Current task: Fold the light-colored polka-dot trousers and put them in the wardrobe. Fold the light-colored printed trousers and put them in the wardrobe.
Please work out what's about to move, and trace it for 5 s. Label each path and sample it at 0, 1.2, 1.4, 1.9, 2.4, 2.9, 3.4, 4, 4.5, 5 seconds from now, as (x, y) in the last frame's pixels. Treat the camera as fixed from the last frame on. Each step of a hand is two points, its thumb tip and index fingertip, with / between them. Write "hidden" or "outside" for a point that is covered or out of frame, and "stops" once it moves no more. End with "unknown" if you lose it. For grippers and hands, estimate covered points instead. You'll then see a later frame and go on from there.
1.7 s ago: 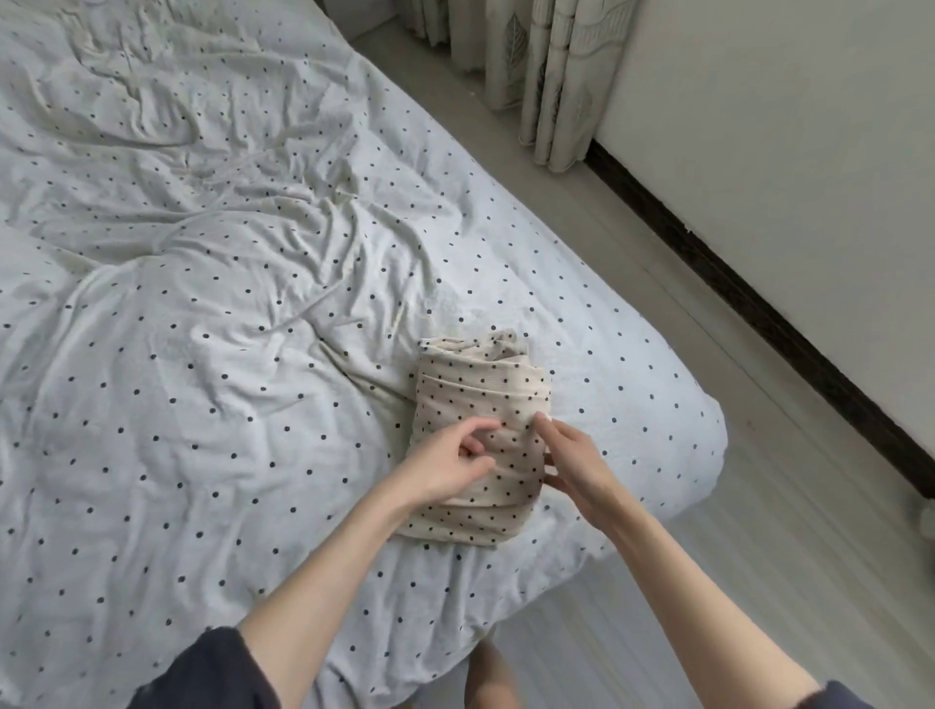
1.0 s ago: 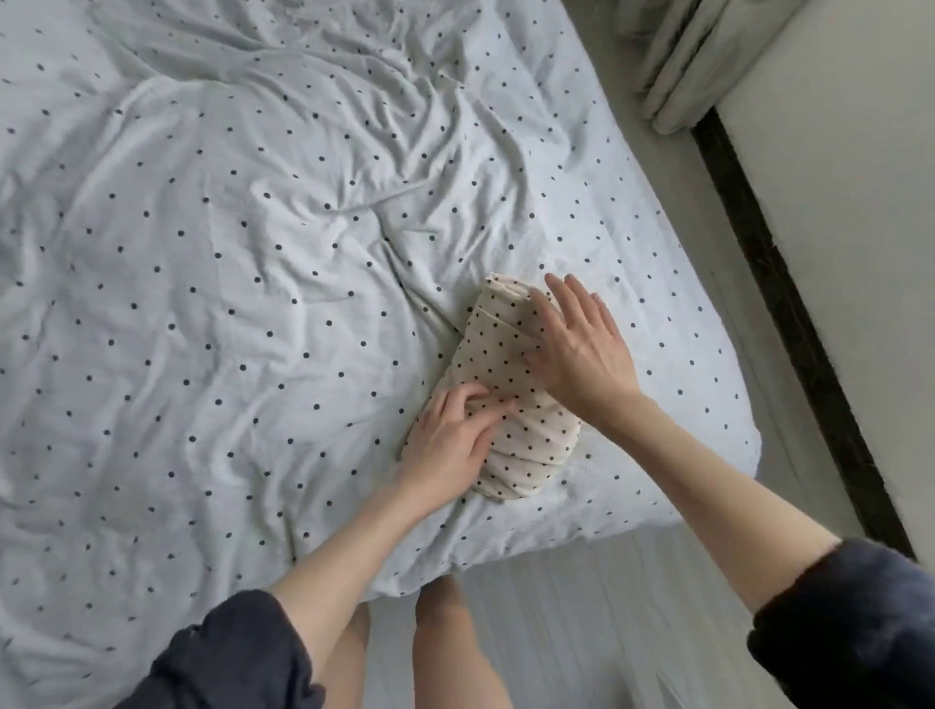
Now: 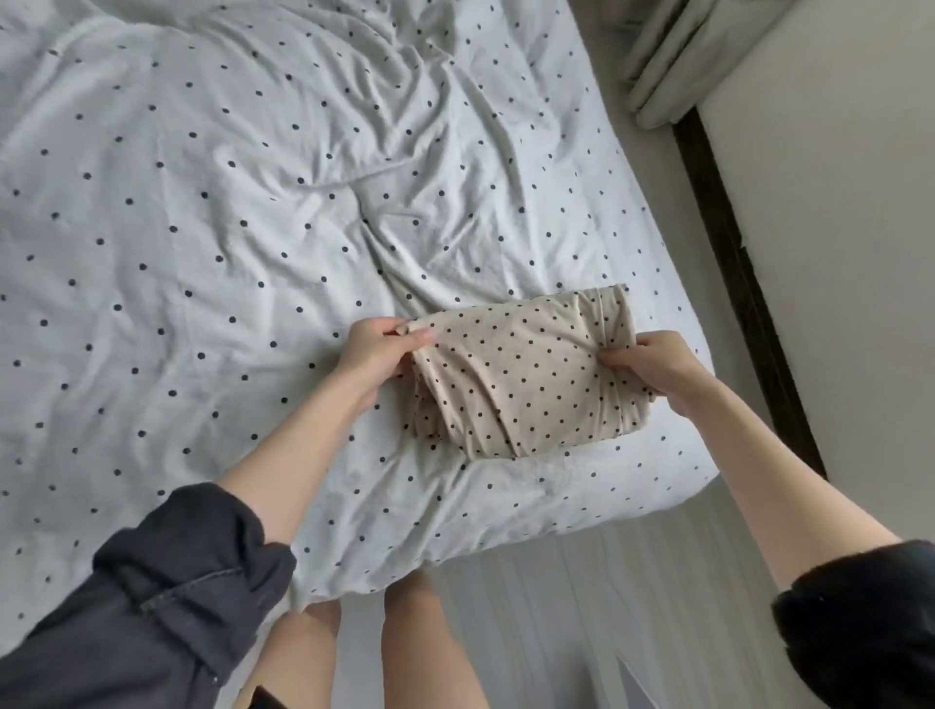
cream polka-dot trousers: (526, 374) (598, 437) (725, 593) hidden hidden hidden hidden hidden hidden hidden
left hand: (434, 332)/(420, 327) (486, 395)/(491, 385) (614, 488)/(620, 483) unknown
right hand: (596, 359)/(610, 369) (719, 499)/(717, 492) outside unknown

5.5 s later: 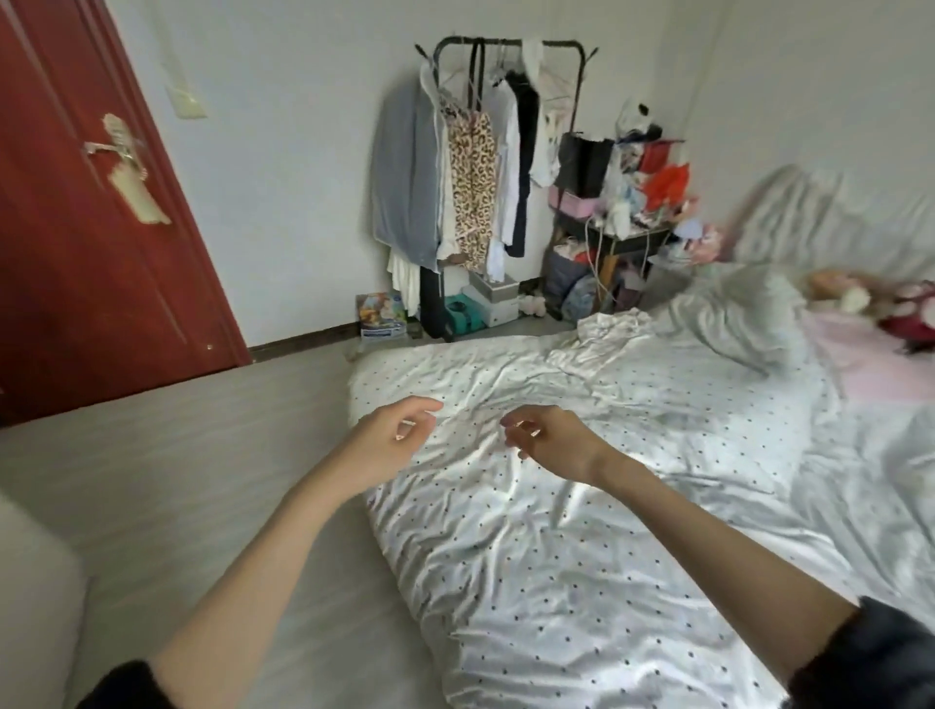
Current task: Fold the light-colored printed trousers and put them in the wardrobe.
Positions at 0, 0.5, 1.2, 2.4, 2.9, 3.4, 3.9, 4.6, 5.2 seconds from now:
light-colored printed trousers: (602, 341) (602, 341) (602, 341) (615, 387) (626, 455) (590, 443) (604, 449) (590, 439) (569, 433)
left hand: (433, 419)/(448, 407) (539, 362)/(548, 360) (585, 357)/(581, 339) (606, 409)/(612, 411) (606, 454)/(620, 455) (571, 400)/(572, 396) (602, 413)/(586, 410) (561, 395)/(561, 394) (548, 406)/(545, 391)
right hand: (507, 428)/(499, 426) (598, 357)/(602, 351) (617, 387)/(632, 367) (680, 448)/(671, 446) (715, 499)/(741, 512) (596, 424)/(602, 429) (620, 469)/(613, 474) (608, 398)/(630, 403) (585, 398)/(585, 410)

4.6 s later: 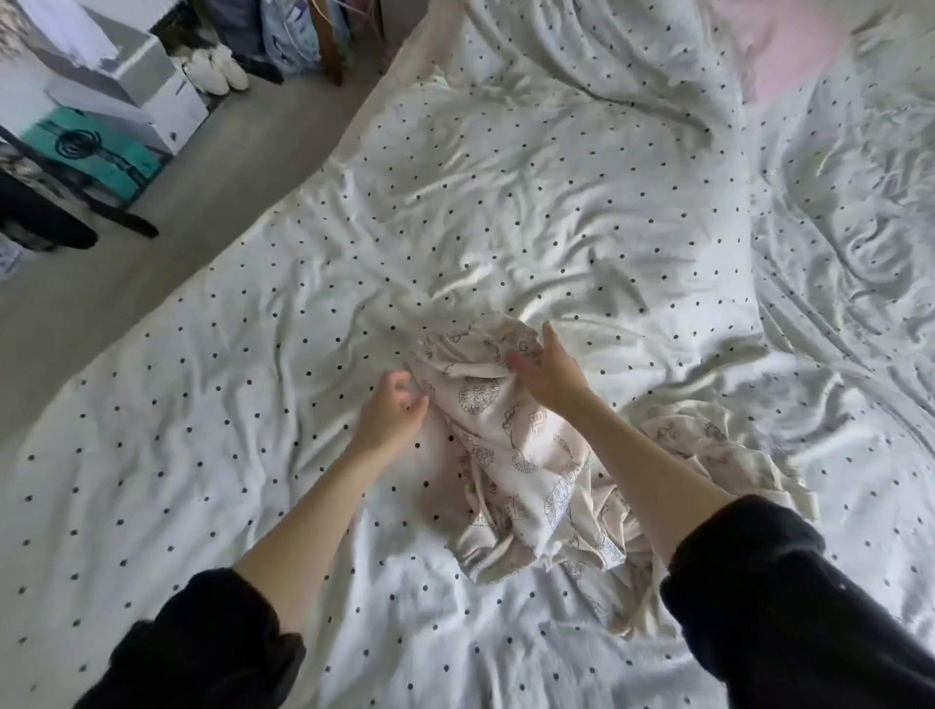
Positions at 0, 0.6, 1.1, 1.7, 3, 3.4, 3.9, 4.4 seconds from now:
light-colored printed trousers: (533, 475) (506, 515) (506, 494) (765, 382) outside outside outside outside
left hand: (423, 394)/(413, 377) (411, 428)/(382, 388) (378, 374)/(405, 366) outside unknown
right hand: (506, 351)/(537, 324) (490, 417)/(493, 421) (498, 372)/(489, 376) outside unknown

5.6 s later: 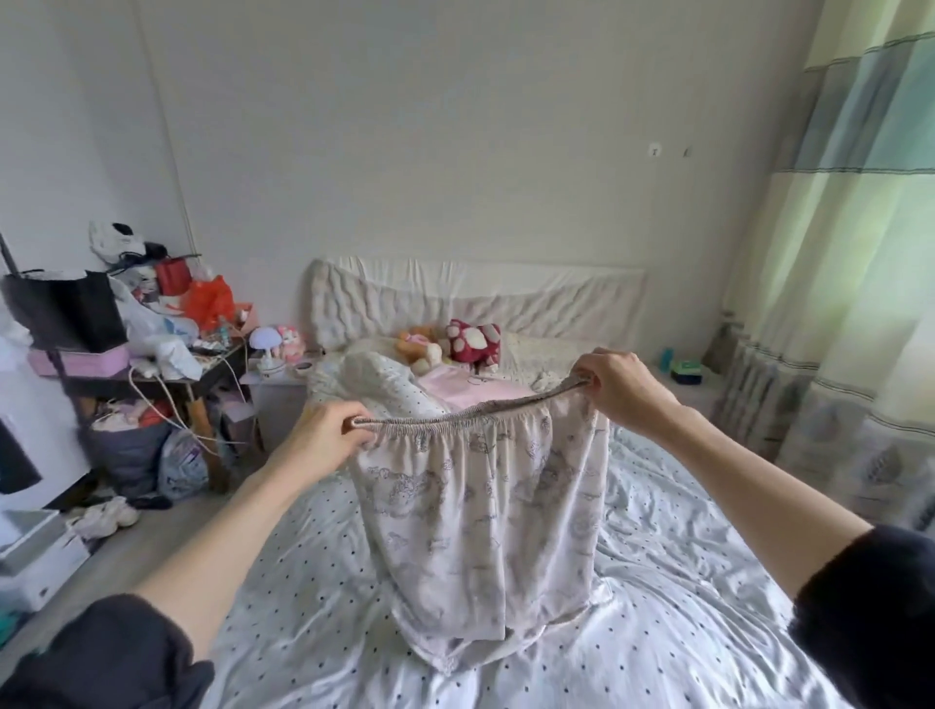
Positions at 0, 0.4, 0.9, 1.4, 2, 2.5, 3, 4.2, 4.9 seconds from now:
light-colored printed trousers: (485, 556) (489, 532) (702, 492) outside outside outside outside outside outside
left hand: (373, 439)/(376, 433) (389, 384)/(383, 397) (746, 323)/(724, 321) outside (934, 368)/outside (534, 570)/(550, 574) (356, 650)/(371, 641) outside outside
right hand: (584, 379)/(573, 378) (593, 372)/(596, 384) outside outside outside outside outside outside outside

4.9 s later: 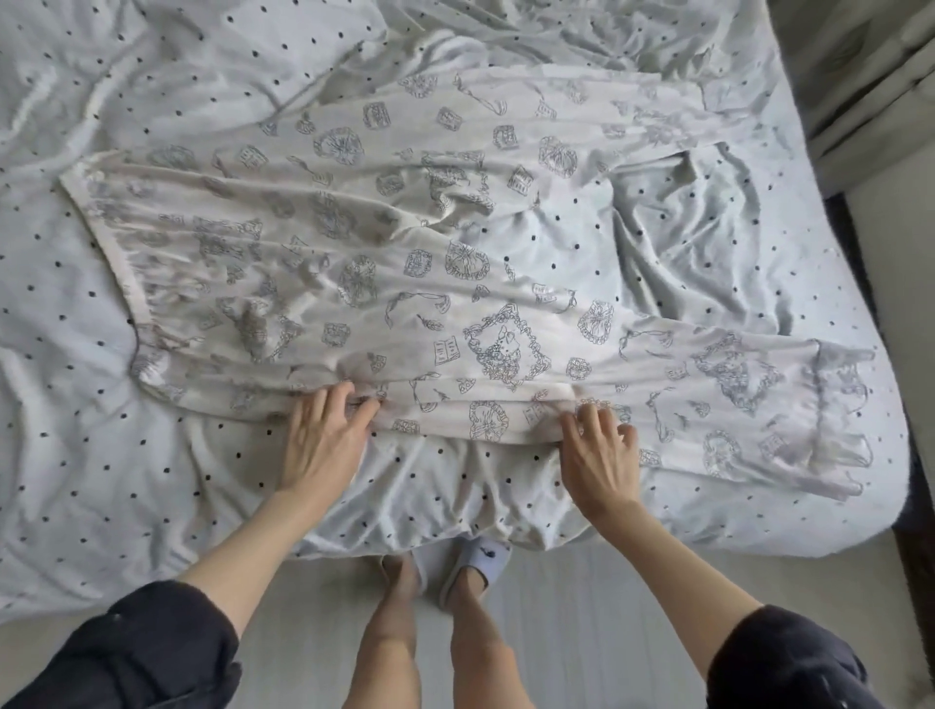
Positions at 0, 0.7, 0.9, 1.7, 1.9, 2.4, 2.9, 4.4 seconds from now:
light-colored printed trousers: (431, 263) (440, 277) (445, 284) (423, 192) (424, 194) (437, 188) (418, 179) (425, 162)
left hand: (343, 447)/(359, 413) (323, 447)/(341, 413) (296, 440)/(314, 414) (248, 98)/(259, 107) (268, 131)/(271, 133) (255, 127)/(262, 134) (243, 201)/(223, 183) (551, 159)/(545, 115)
right hand: (581, 472)/(577, 437) (624, 459)/(617, 423) (642, 446)/(630, 433) (660, 68)/(659, 72) (631, 52)/(630, 58) (607, 56)/(600, 66) (425, 100)/(421, 58) (614, 246)/(649, 166)

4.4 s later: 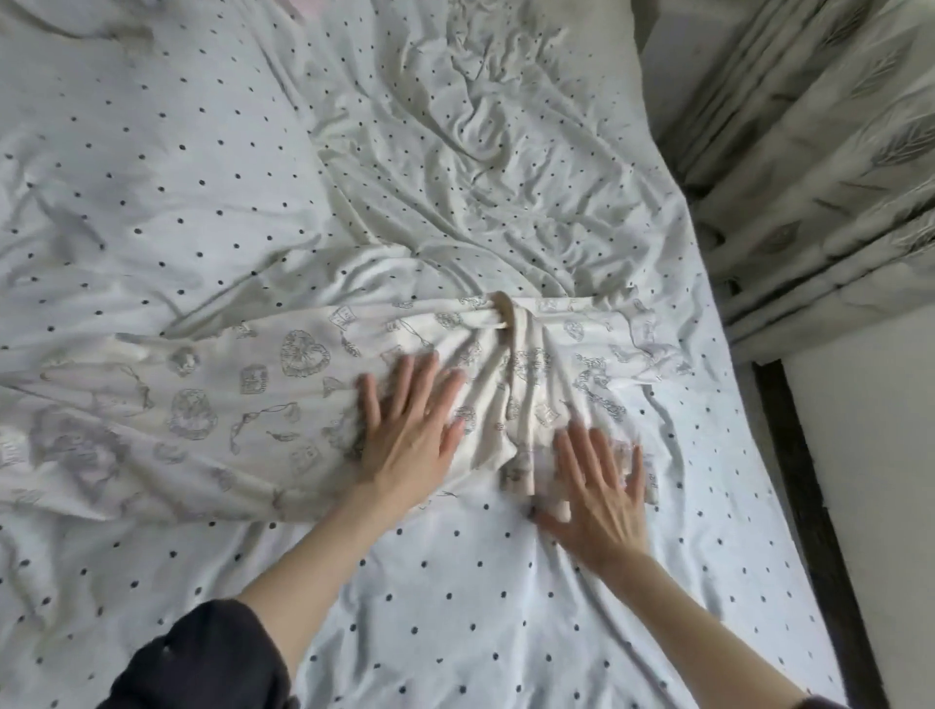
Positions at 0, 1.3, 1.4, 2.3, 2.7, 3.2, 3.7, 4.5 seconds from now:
light-colored printed trousers: (314, 417) (413, 405) (397, 404) (398, 404) (405, 400) (399, 409) (362, 411) (362, 411)
left hand: (458, 417)/(457, 366) (536, 434)/(549, 394) (563, 415)/(571, 395) (609, 282)/(622, 297) (615, 265)/(631, 278) (690, 383)/(680, 384) (546, 374)/(533, 333) outside
right hand: (527, 504)/(565, 422) (713, 361)/(713, 375) (724, 358)/(724, 372) (679, 390)/(683, 371) (705, 379)/(707, 401) (706, 409)/(711, 408) (649, 381)/(655, 351) (45, 473)/(54, 411)

